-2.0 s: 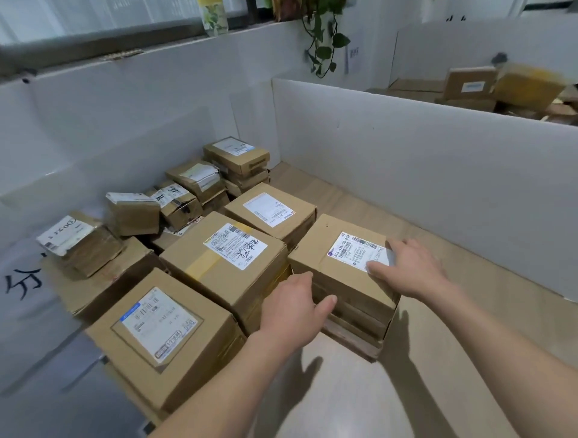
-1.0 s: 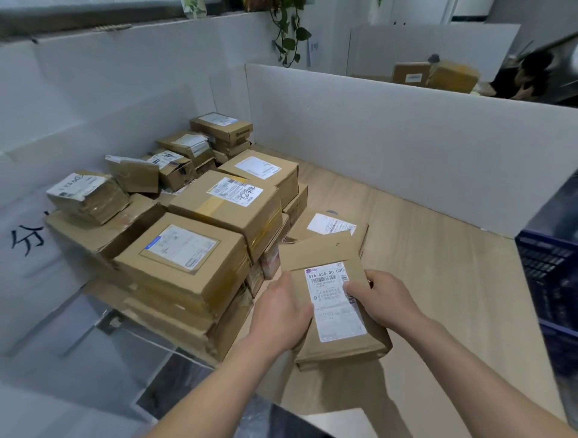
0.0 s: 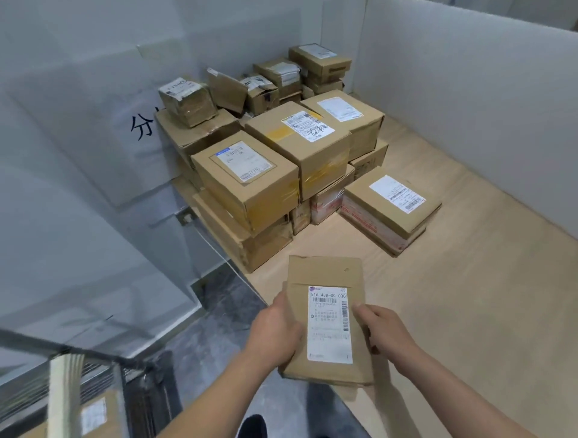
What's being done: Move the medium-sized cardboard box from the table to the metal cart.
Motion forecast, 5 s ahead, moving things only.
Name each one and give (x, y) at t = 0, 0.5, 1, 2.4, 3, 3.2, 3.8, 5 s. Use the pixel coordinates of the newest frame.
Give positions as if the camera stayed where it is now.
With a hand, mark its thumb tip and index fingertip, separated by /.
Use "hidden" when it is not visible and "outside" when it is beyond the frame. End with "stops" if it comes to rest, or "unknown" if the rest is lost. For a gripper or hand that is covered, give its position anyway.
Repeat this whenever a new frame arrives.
cardboard box with purple-logo label: (327, 320) (310, 333) (217, 361) outside outside outside outside outside
left hand: (303, 315)/(297, 301) (275, 346)/(274, 331) (179, 387)/(185, 366) outside outside outside outside outside
right hand: (357, 302)/(356, 326) (334, 313)/(322, 319) (243, 355)/(248, 335) outside outside outside outside outside

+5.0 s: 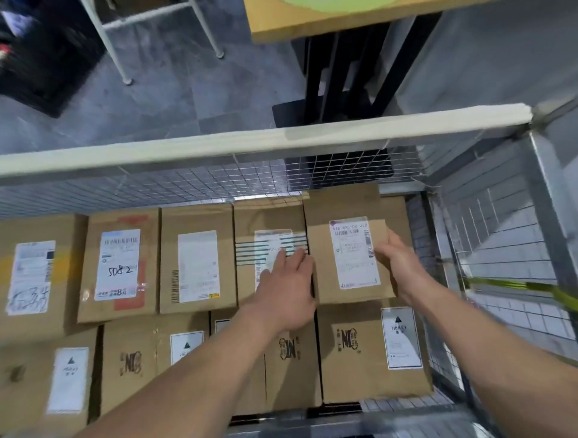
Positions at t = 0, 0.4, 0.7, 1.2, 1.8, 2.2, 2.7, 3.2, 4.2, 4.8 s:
left hand: (308, 296)/(311, 258) (302, 298)/(307, 254) (298, 293)/(305, 249) (290, 392)/(326, 283) unknown
right hand: (373, 247)/(365, 229) (354, 262)/(371, 227) (356, 260)/(397, 223) (436, 398)/(437, 359) unknown

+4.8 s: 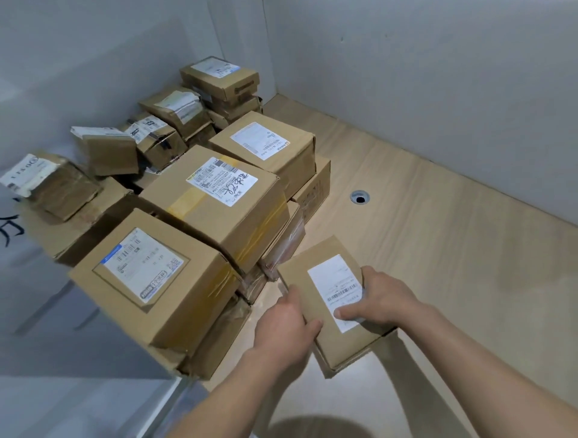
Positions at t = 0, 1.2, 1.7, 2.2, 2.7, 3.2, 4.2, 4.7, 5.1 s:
cardboard box with white barcode label: (334, 300) outside outside outside outside hidden hidden hidden hidden
left hand: (320, 316)/(303, 293) outside outside outside outside unknown
right hand: (335, 315)/(356, 282) outside outside outside outside outside unknown

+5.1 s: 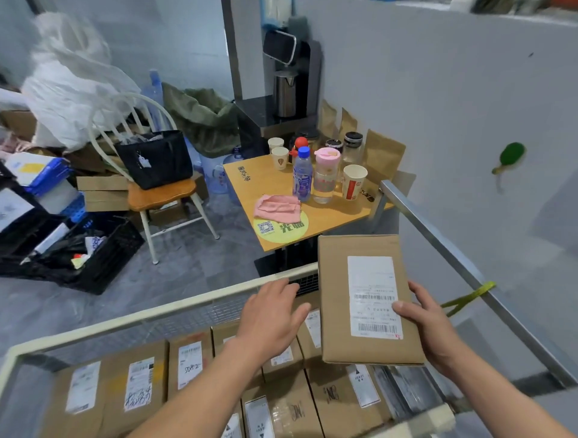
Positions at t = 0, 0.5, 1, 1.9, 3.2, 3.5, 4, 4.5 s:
cardboard box with white barcode label: (368, 298) (339, 318) (347, 328) (344, 310) (348, 316) stops
left hand: (306, 298)/(297, 278) (310, 321)/(309, 309) (330, 336)/(331, 328) (338, 324)/(332, 313) (341, 344)/(339, 328) (323, 348)/(323, 331) (316, 328)/(316, 315) (414, 338)/(411, 306)
right hand: (392, 311)/(392, 278) (357, 318)/(355, 301) (353, 317)/(361, 311) (355, 301)/(359, 289) (338, 319)/(350, 303) (344, 320)/(347, 309) (353, 325)/(356, 328) (438, 351)/(450, 355)

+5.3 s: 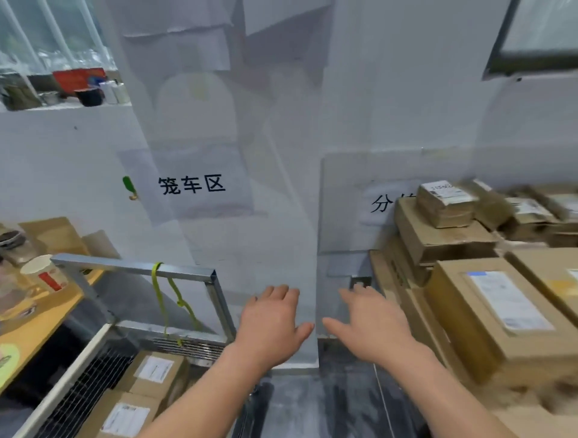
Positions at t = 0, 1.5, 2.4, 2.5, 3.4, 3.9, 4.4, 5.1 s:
cardboard box with blue-marked label: (501, 316) (501, 316) (504, 318) (503, 333) (504, 343) (509, 322) (441, 324) (354, 301)
left hand: (312, 318)/(297, 288) (500, 336)/(471, 314) (501, 311)/(471, 313) (492, 305)/(463, 309) (477, 337)/(460, 313) (468, 327)/(454, 293) (402, 333)/(393, 294) (294, 308)/(289, 279)
right hand: (323, 314)/(339, 289) (546, 336)/(558, 332) (555, 321)/(573, 317) (561, 323)/(559, 326) (568, 357)/(554, 357) outside/(563, 337) (493, 339)/(505, 302) (383, 307)/(398, 275)

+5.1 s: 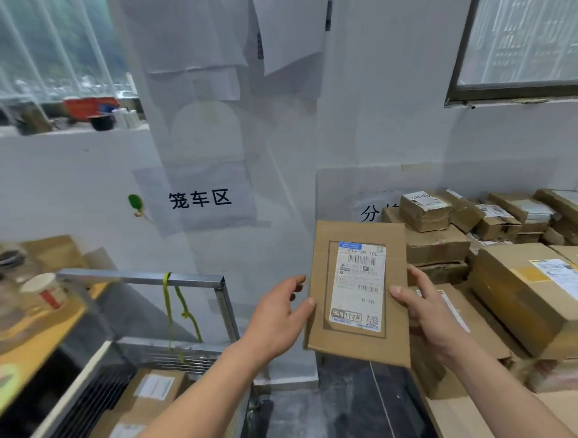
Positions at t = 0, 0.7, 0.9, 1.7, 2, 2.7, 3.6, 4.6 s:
cardboard box with blue-marked label: (359, 291) (245, 361) (193, 416) hidden hidden hidden outside outside
left hand: (310, 295)/(303, 272) (172, 431)/(134, 396) outside unknown
right hand: (385, 290)/(396, 265) (274, 340)/(259, 309) (237, 402)/(213, 344) unknown

